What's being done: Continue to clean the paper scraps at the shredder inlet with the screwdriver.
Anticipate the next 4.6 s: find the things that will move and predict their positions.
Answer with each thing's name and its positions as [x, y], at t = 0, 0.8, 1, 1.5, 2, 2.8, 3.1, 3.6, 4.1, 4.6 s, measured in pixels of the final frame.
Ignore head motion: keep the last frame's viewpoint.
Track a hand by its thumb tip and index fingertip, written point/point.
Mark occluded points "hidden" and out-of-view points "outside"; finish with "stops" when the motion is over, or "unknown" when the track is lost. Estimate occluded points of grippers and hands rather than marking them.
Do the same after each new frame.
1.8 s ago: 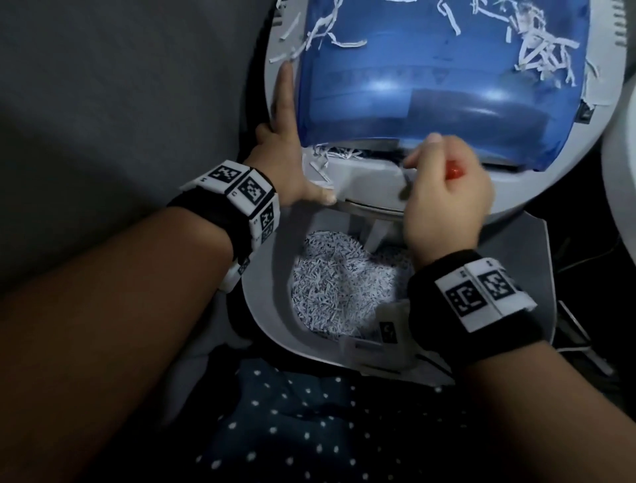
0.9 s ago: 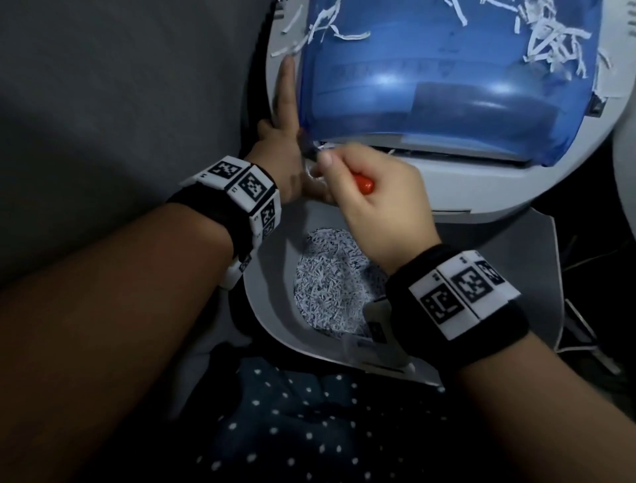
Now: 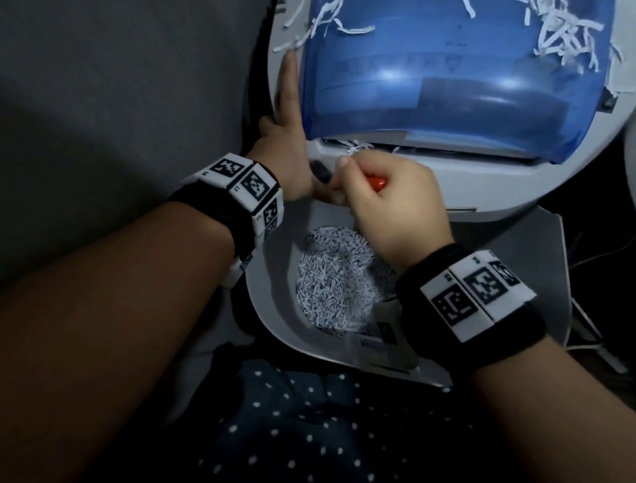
red-handled screwdriver: [372, 182] [394, 181] [510, 172] [461, 182] [478, 161] [406, 169] [428, 157] [419, 173] [496, 165] [413, 180]
left hand: [334, 185]/[277, 64] [348, 188]/[277, 58] [350, 191]/[277, 60] [344, 186]/[274, 90] [341, 187]/[269, 89] [332, 218]/[276, 97] [330, 219]/[273, 89] [344, 203]/[274, 89] [352, 187]/[276, 85] [352, 187]/[275, 88]
right hand: [341, 156]/[343, 183] [368, 152]/[356, 164] [487, 122]/[447, 164] [432, 151]/[405, 172] [455, 117]/[422, 153] [370, 128]/[363, 171] [407, 120]/[400, 163] [389, 135]/[372, 155] [481, 131]/[454, 161] [383, 156]/[372, 161]

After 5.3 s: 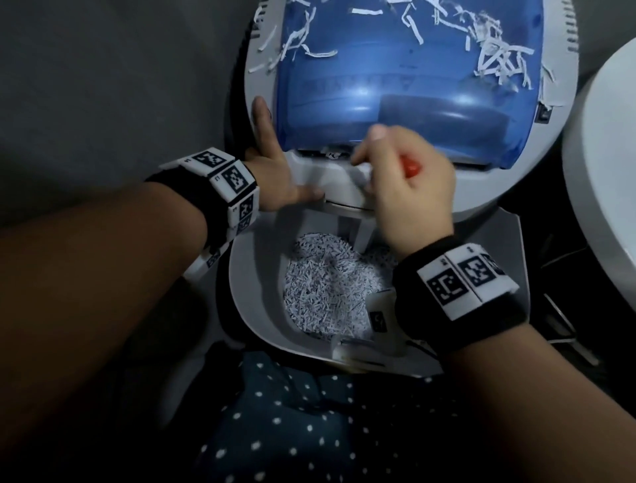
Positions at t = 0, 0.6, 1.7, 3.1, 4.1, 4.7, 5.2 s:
red-handled screwdriver: [406, 165] [399, 174] [418, 170] [375, 156] [375, 168] [447, 170] [362, 180]
left hand: [319, 192]/[250, 105] [319, 194]/[251, 103] [315, 223]/[251, 100] [319, 220]/[252, 106] [302, 223]/[252, 101] [308, 224]/[256, 105] [307, 226]/[255, 104]
right hand: [376, 126]/[353, 162] [373, 145]/[358, 169] [404, 142]/[383, 169] [343, 113]/[324, 151] [357, 143]/[354, 163] [432, 142]/[416, 167] [333, 160]/[326, 169]

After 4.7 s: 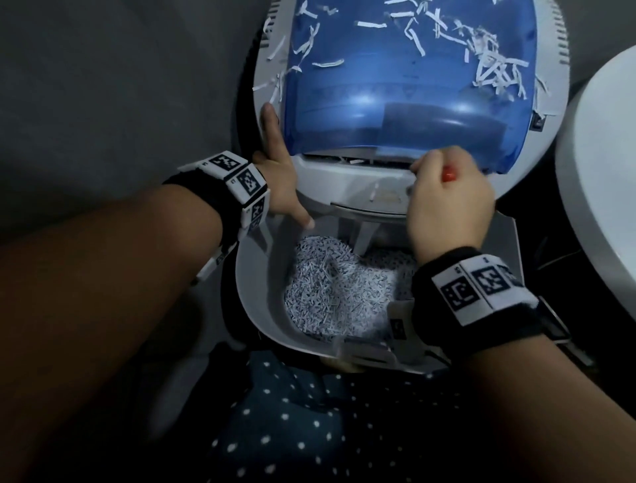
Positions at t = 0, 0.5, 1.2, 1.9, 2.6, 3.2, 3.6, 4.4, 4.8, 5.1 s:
red-handled screwdriver: [447, 173] [366, 182] [353, 180] [359, 164] [463, 180] [373, 183] [379, 176] [389, 174] [405, 172] [418, 166]
left hand: [312, 225]/[263, 110] [311, 227]/[263, 109] [309, 225]/[260, 109] [310, 226]/[260, 110] [323, 197]/[258, 109] [324, 208]/[258, 108] [313, 218]/[256, 103] stops
right hand: [433, 146]/[418, 171] [339, 163]/[331, 171] [329, 155]/[323, 179] [333, 138]/[325, 164] [450, 154]/[426, 175] [346, 163]/[332, 165] [375, 155]/[357, 164] [397, 150]/[374, 161] [384, 145]/[361, 163] [385, 137]/[364, 155]

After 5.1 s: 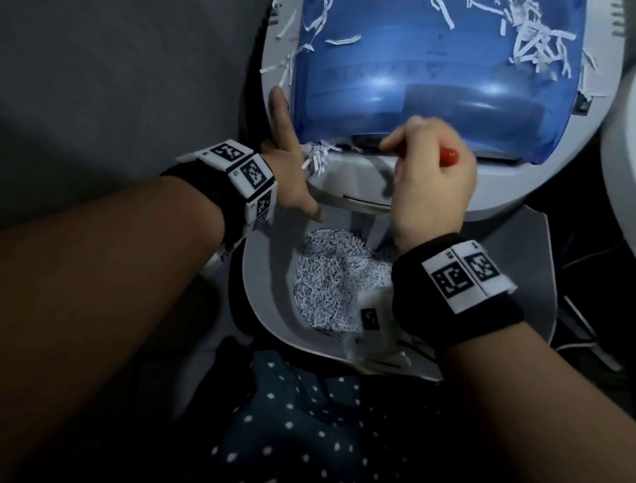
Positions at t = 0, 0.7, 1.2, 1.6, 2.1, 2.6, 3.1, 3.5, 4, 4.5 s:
red-handled screwdriver: [443, 156] [404, 156] [506, 156] [423, 175] [440, 160] [363, 163] [430, 164] [397, 176] [454, 172] [372, 152]
left hand: [326, 217]/[265, 89] [324, 218]/[269, 92] [324, 218]/[269, 92] [324, 214]/[268, 94] [323, 217]/[268, 94] [328, 189]/[263, 94] [321, 218]/[270, 92] [322, 218]/[271, 93] [324, 217]/[268, 94] [323, 211]/[272, 96]
right hand: [407, 124]/[382, 143] [384, 129]/[383, 155] [475, 133]/[442, 148] [389, 151]/[365, 161] [419, 136]/[402, 152] [333, 131]/[323, 156] [405, 136]/[383, 154] [367, 148]/[355, 156] [423, 136]/[397, 156] [339, 120]/[325, 150]

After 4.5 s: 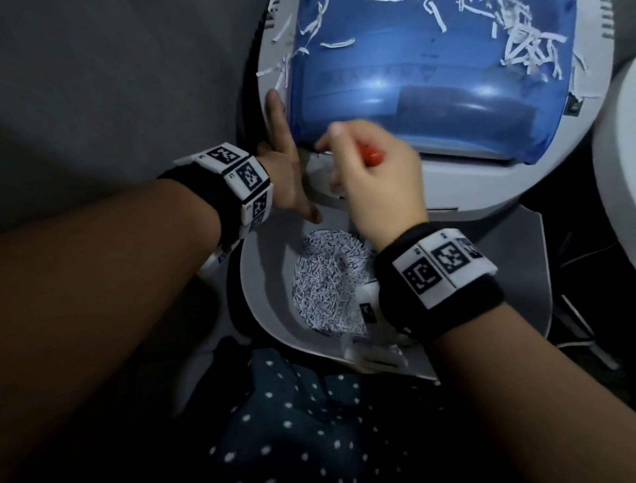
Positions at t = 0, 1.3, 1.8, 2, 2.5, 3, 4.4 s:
red-handled screwdriver: [367, 154] [375, 173] [412, 167] [365, 177] [399, 157] [382, 161] [369, 180]
left hand: [320, 213]/[268, 99] [320, 189]/[265, 90] [317, 193]/[258, 96] [317, 191]/[263, 86] [323, 189]/[262, 99] stops
right hand: [334, 123]/[320, 152] [343, 147]/[336, 154] [378, 131]/[351, 153] [333, 147]/[316, 160] [378, 125]/[364, 158] [350, 123]/[334, 150] [341, 145]/[328, 174]

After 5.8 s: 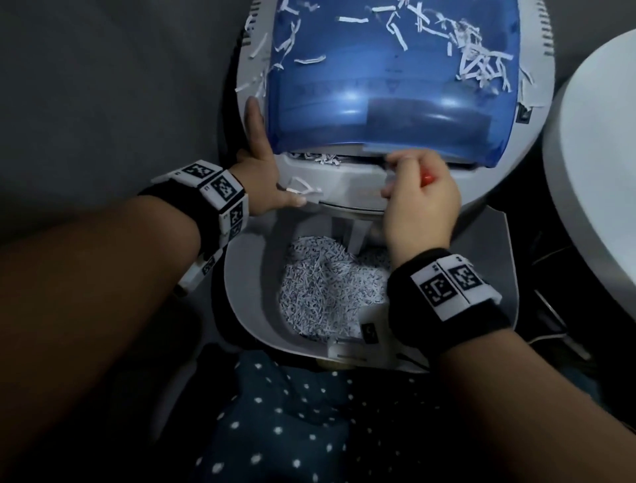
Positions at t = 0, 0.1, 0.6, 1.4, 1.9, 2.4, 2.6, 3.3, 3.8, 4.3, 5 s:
red-handled screwdriver: [425, 177] [362, 186] [358, 175] [354, 159] [350, 163] [385, 153] [345, 173] [434, 175] [329, 176] [371, 159] [377, 168]
right hand: [396, 154]/[377, 160] [337, 164]/[327, 164] [361, 147]/[340, 165] [326, 122]/[306, 154] [321, 132]/[319, 164] [362, 124]/[350, 149] [324, 147]/[316, 164] [420, 144]/[394, 163] [306, 156]/[298, 166] [372, 126]/[347, 155] [357, 147]/[345, 161]

